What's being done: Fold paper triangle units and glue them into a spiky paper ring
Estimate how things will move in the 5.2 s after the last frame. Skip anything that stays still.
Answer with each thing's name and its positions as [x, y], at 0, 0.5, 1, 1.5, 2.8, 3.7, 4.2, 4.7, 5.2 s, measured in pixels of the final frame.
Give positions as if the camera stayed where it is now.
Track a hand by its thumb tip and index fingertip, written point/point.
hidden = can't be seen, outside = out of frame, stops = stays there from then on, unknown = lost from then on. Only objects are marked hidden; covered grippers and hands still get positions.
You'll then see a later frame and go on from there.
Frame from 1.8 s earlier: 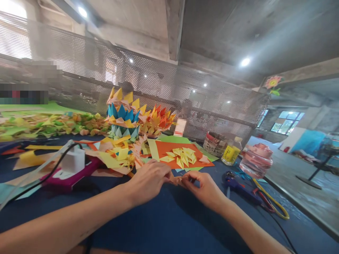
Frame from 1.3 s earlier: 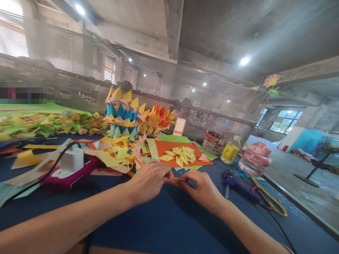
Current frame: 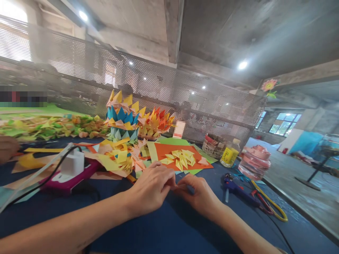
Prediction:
folded peach paper triangle: [175, 188] [175, 188] [175, 190] [175, 190] [178, 193] [179, 193] [181, 193] [179, 186] [178, 182]
folded peach paper triangle: [203, 162] [203, 162] [203, 162] [203, 162] [203, 162] [197, 183] stops
dark blue hot glue gun: [237, 190] [237, 190] [237, 190] [237, 190] [237, 190] [241, 181] [243, 178] [215, 160] [219, 170]
left hand: [169, 182]/[173, 185] [170, 188]/[168, 194] [170, 187]/[168, 192] [170, 190]/[168, 192] [166, 192]/[172, 187] [170, 190]/[173, 195] [171, 192]/[184, 194] [168, 184]/[178, 188] [178, 183]/[181, 186]
right hand: [175, 189]/[177, 192] [174, 194]/[175, 196] [177, 191]/[176, 196] [177, 189]/[179, 194] [204, 162]/[204, 159] unknown

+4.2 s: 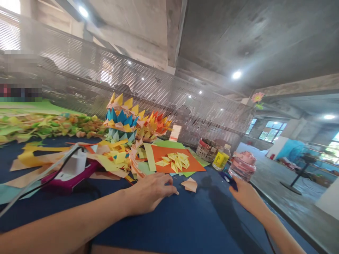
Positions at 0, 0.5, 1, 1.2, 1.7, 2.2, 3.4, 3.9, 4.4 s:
folded peach paper triangle: [175, 193] [174, 187] [173, 182] [173, 183] [174, 184] [175, 184] [173, 179] stops
dark blue hot glue gun: [230, 180] [207, 163] [210, 172] [208, 177] [201, 186] [202, 186] [215, 178] [223, 186] [224, 187]
left hand: [166, 192]/[179, 194] [164, 184]/[172, 188] [173, 184]/[176, 186] [170, 183]/[175, 186] [172, 183]/[173, 187] [172, 183]/[174, 186] [170, 178]/[167, 184] stops
right hand: [230, 185]/[227, 183] [202, 173]/[197, 171] [205, 183]/[201, 181] [206, 190]/[201, 188] [203, 197]/[193, 184] [205, 199]/[189, 192] [215, 185]/[212, 182] [223, 192]/[221, 185] [194, 195]/[188, 177]

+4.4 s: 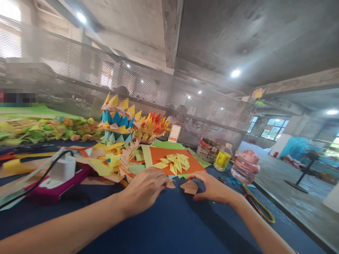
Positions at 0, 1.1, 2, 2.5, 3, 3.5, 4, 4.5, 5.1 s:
folded peach paper triangle: [170, 183] [168, 184] [168, 186] [168, 187] [169, 195] stops
folded peach paper triangle: [190, 187] [177, 189] [181, 185] [181, 186] [184, 180] [182, 195] [182, 200] [178, 190] [179, 191]
left hand: [166, 182]/[164, 188] [162, 183]/[162, 188] [162, 185]/[162, 190] [163, 186]/[163, 191] [170, 184]/[166, 188] [172, 185]/[178, 186] [174, 197]/[173, 194] [175, 189]/[169, 191] [174, 190]/[170, 198]
right hand: [194, 199]/[187, 180] [184, 183]/[181, 187] [182, 189]/[180, 176] [187, 185]/[184, 186] [186, 177]/[186, 178] [183, 188]/[185, 192] [185, 188]/[186, 194] [177, 194]/[174, 189] [174, 193]/[174, 196]

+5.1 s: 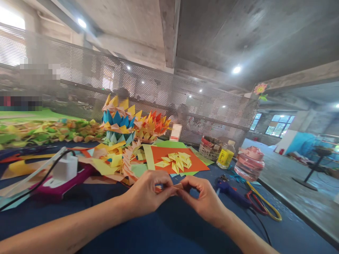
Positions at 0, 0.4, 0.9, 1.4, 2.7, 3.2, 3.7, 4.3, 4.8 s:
folded peach paper triangle: [178, 187] [181, 177] [182, 180] [179, 186] [176, 190] [175, 191] [175, 191] [178, 192] [177, 195]
left hand: [175, 188]/[171, 196] [169, 189]/[171, 190] [169, 189]/[174, 190] [169, 188]/[173, 192] [167, 185]/[167, 191] [164, 186]/[163, 191] [167, 186]/[172, 189] [173, 189]/[180, 185] [173, 191]/[169, 200]
right hand: [176, 190]/[176, 193] [186, 178]/[185, 180] [187, 179]/[185, 182] [182, 184]/[180, 189] [180, 190]/[179, 196] [180, 192]/[179, 197] [176, 195]/[178, 193] [177, 194]/[178, 197] [175, 197]/[176, 200]

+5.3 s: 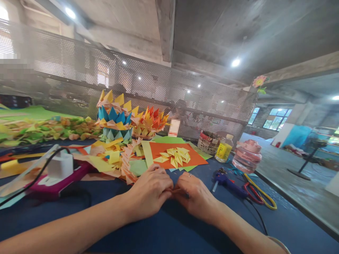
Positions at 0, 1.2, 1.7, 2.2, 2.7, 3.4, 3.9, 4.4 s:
folded peach paper triangle: [175, 190] [174, 186] [176, 187] [175, 185] [176, 188] [179, 191] [178, 193] [178, 202]
left hand: [171, 190]/[167, 195] [170, 184]/[165, 190] [170, 184]/[166, 191] [170, 182]/[165, 187] [176, 191]/[171, 184] [142, 140]/[140, 137] unknown
right hand: [172, 193]/[176, 196] [173, 193]/[172, 191] [175, 191]/[176, 195] [177, 196]/[172, 175] [174, 190]/[174, 191] [175, 192]/[173, 194] [175, 194]/[172, 196] [176, 202]/[172, 207]

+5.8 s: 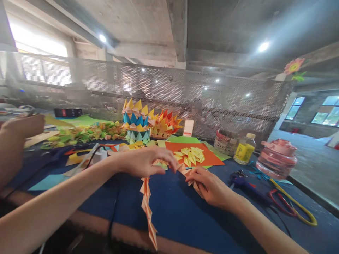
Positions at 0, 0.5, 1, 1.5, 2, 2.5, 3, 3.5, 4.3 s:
spiky peach paper chain: [147, 176] [155, 162] [157, 158] [157, 156] stops
folded peach paper triangle: [154, 240] [166, 220] [183, 191] [182, 190] [182, 190] [184, 190] [183, 183] stops
dark blue hot glue gun: [247, 187] [247, 187] [247, 187] [247, 187] [247, 186] [244, 177] [217, 160] [213, 185] [207, 190]
left hand: [167, 170]/[178, 174] [158, 197]/[159, 205] [178, 187]/[174, 187] [177, 186]/[175, 188] [177, 187]/[177, 188] [174, 184]/[180, 183] [176, 180]/[178, 185] [173, 183]/[174, 190] [175, 184]/[177, 190]
right hand: [196, 182]/[186, 183] [195, 179]/[189, 181] [201, 177]/[189, 176] [208, 168]/[197, 164] [256, 192]/[249, 185] [243, 181]/[242, 175] [210, 168]/[211, 173] [212, 196]/[210, 196] [204, 200]/[203, 195]

